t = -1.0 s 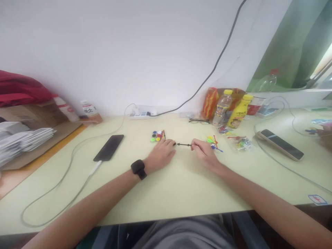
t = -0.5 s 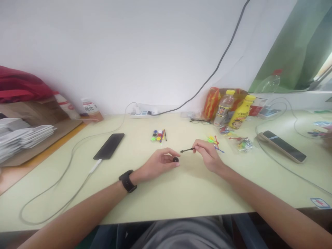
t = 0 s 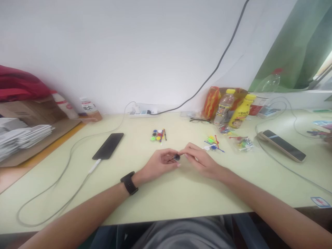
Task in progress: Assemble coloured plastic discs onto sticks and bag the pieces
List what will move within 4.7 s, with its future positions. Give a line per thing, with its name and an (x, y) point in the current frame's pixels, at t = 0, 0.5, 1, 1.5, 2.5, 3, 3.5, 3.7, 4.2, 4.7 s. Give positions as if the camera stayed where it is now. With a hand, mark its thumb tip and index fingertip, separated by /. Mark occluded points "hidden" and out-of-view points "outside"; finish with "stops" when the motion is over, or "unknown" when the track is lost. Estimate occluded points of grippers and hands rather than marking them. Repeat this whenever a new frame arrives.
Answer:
left hand: (181, 166)/(182, 157) (180, 160)/(181, 156) (180, 162)/(182, 159) (180, 163)/(182, 161) (177, 157)/(176, 152) (177, 157)/(175, 153) (179, 161)/(177, 157) (179, 162)/(177, 157) (177, 158)/(176, 154) (178, 159)/(176, 155)
right hand: (187, 156)/(178, 158) (186, 158)/(176, 157) (184, 159)/(180, 161) (184, 162)/(181, 163) (188, 151)/(183, 144) (190, 149)/(199, 167) (182, 162)/(185, 158) (181, 161)/(185, 157) (189, 155)/(187, 143) (184, 157)/(189, 159)

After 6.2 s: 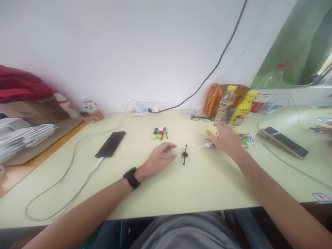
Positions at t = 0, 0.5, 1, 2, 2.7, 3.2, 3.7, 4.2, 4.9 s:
black plastic stick: (185, 155) (185, 155) (180, 161) stops
black plastic disc: (185, 155) (185, 155) (180, 161) stops
yellow disc on stick: (204, 137) (193, 141) (182, 151) stops
red disc on stick: (211, 142) (200, 147) (188, 152) hidden hidden hidden (188, 153) stops
green disc on stick: (204, 142) (192, 148) (181, 154) (184, 157) stops
blue disc on stick: (212, 144) (205, 150) (196, 157) (197, 160) stops
white disc on stick: (207, 145) (195, 153) (192, 165) stops
left hand: (176, 155)/(177, 148) (176, 151)/(175, 147) (174, 147)/(171, 142) (177, 150)/(172, 149) (176, 152)/(176, 151) (178, 150)/(174, 150) (179, 153)/(174, 145) (179, 152)/(173, 145) (180, 154)/(176, 146)
right hand: (208, 132)/(213, 129) (195, 144)/(191, 140) (186, 156)/(180, 149) (194, 159)/(194, 171) (192, 178)/(193, 176) (183, 193)/(190, 180) (192, 181)/(193, 178) (201, 147)/(192, 165) (186, 155)/(184, 157)

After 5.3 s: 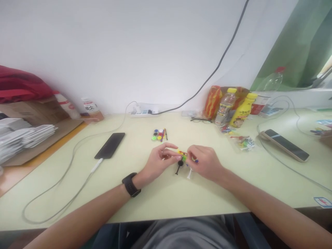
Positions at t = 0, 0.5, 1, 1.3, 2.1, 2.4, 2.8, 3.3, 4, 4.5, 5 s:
clear plastic bag: (193, 113) (193, 114) (198, 113) (189, 117) (171, 186) (172, 177) (179, 169) (176, 134) (175, 152) (179, 137) (180, 137)
left hand: (182, 158)/(177, 150) (179, 155)/(176, 151) (177, 151)/(175, 153) (169, 143)/(165, 136) (170, 145)/(178, 153) (173, 149)/(171, 153) (169, 142)/(169, 149) (148, 128)/(152, 140) (173, 170)/(181, 146) (177, 151)/(188, 140) (183, 149)/(195, 140)
right hand: (191, 154)/(192, 159) (201, 125)/(200, 123) (204, 116)/(203, 117) (200, 122)/(200, 118) (188, 171)/(184, 164) (185, 156)/(187, 156) (189, 141)/(191, 148) (191, 143)/(193, 133) (188, 153)/(189, 157) (188, 156)/(172, 140) (194, 160)/(172, 147)

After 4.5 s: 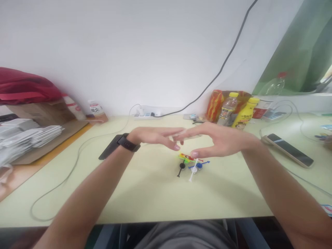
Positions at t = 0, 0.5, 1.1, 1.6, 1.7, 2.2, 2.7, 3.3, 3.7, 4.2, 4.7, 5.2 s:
yellow disc on stick: (183, 156) (183, 156) (183, 156) (183, 156) (182, 155) (183, 133) (184, 121) (174, 138) (168, 138) (166, 139) (166, 139) (170, 142)
red disc on stick: (190, 158) (190, 158) (190, 158) (190, 158) (190, 158) (190, 158) (190, 158) (190, 158) (190, 158) (191, 155) (196, 120) (186, 129)
clear plastic bag: (182, 140) (182, 140) (174, 136) (162, 134) (162, 133) (163, 134) (173, 133) (176, 134) (173, 134) (172, 134) (173, 134) (176, 134)
left hand: (179, 153)/(190, 142) (185, 152)/(196, 143) (176, 145)/(186, 137) (162, 135)/(166, 126) (161, 134)/(165, 126) (163, 128)/(169, 126) (173, 132)/(179, 134) (176, 133)/(181, 137) (172, 130)/(179, 134) (171, 128)/(178, 132) (172, 129)/(179, 134) (178, 133)/(185, 136)
right hand: (190, 158)/(175, 142) (195, 163)/(174, 149) (193, 148)/(178, 142) (180, 140)/(180, 139) (176, 149)/(176, 147) (184, 129)/(184, 128) (189, 118)/(189, 117) (187, 121)/(189, 123) (193, 127)/(196, 131) (195, 160)/(196, 156) (197, 121)/(199, 124) (189, 127)/(189, 126)

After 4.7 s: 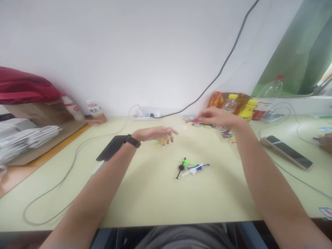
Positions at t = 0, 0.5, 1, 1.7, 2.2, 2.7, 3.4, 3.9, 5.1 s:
black plastic stick: (181, 167) (181, 167) (181, 167) (181, 167) (181, 167) (180, 167) (191, 119) (183, 128) (180, 153)
black plastic disc: (181, 167) (181, 167) (181, 167) (181, 167) (181, 167) (180, 167) (191, 119) (183, 127) (180, 152)
yellow disc on stick: (165, 140) (169, 143) (170, 143) (170, 143) (170, 143) (163, 146) (168, 143) (168, 145) (174, 151)
red disc on stick: (196, 121) (186, 130) (180, 128) (177, 135) (171, 136) (165, 139) (169, 143) (170, 144) (177, 150)
green disc on stick: (186, 163) (186, 163) (186, 163) (186, 163) (186, 163) (182, 162) (198, 113) (190, 119) (182, 120)
clear plastic bag: (172, 135) (176, 136) (175, 135) (176, 135) (174, 130) (171, 136) (177, 138) (176, 141) (178, 141)
left hand: (172, 130)/(178, 135) (177, 134)/(185, 137) (178, 133)/(184, 135) (177, 131)/(185, 135) (174, 129)/(177, 134) (169, 138)/(168, 138) (175, 147)/(173, 141) (176, 148)/(174, 142) (179, 158)/(180, 152)
right hand: (196, 123)/(199, 125) (189, 128)/(188, 127) (187, 124)/(186, 124) (185, 130)/(185, 131) (195, 113)/(193, 114) (184, 167)/(184, 165) (196, 120)/(201, 121) (183, 123)/(188, 125) (179, 116)/(180, 115)

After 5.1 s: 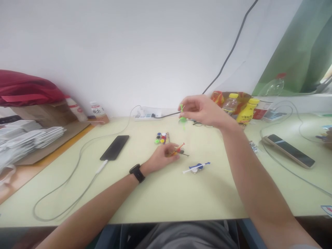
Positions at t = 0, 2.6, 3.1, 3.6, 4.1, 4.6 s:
green disc on stick: (183, 120) (172, 150) stops
blue disc on stick: (200, 166) (200, 166) (200, 166) (200, 166) (201, 159) (200, 127)
white disc on stick: (194, 169) (194, 169) (194, 169) (194, 169) (191, 170) (205, 117)

